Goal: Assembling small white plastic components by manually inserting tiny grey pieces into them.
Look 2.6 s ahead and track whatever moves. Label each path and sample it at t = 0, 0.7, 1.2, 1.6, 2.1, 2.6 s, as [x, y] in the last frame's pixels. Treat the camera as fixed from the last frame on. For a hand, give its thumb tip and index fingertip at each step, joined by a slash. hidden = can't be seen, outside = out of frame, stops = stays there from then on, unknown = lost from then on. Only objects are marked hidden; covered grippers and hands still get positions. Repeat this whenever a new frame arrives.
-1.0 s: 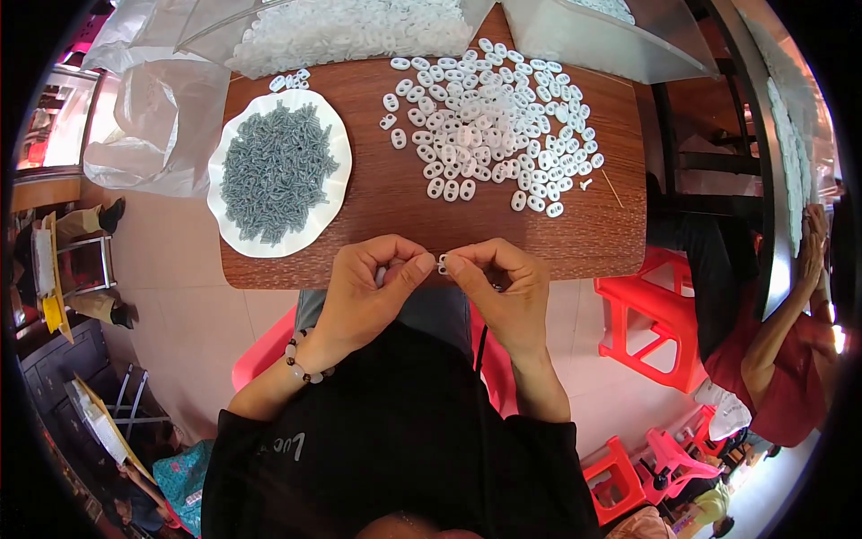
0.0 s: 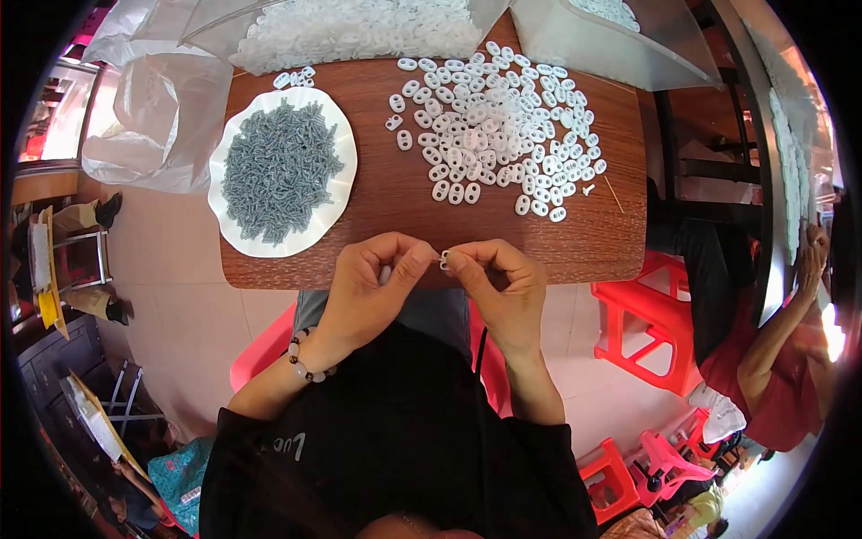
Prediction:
white oval two-hole plastic piece: [444, 261] [444, 263] [442, 262] [465, 254] [457, 265] [478, 273]
white oval two-hole plastic piece: [385, 274] [385, 272] [388, 270] [414, 268] [449, 261] [466, 264]
tiny grey plastic pin: [438, 257] [438, 261] [439, 258] [455, 249] hidden hidden
left hand: [427, 252]/[431, 261] [431, 262]/[433, 263] [437, 261]/[440, 264] [403, 245]/[437, 233] [450, 262]/[466, 231] [464, 274]/[476, 245]
right hand: [456, 258]/[453, 255] [456, 259]/[452, 258] [454, 259]/[450, 257] [476, 249]/[470, 249] [472, 262]/[463, 260] [491, 270]/[483, 267]

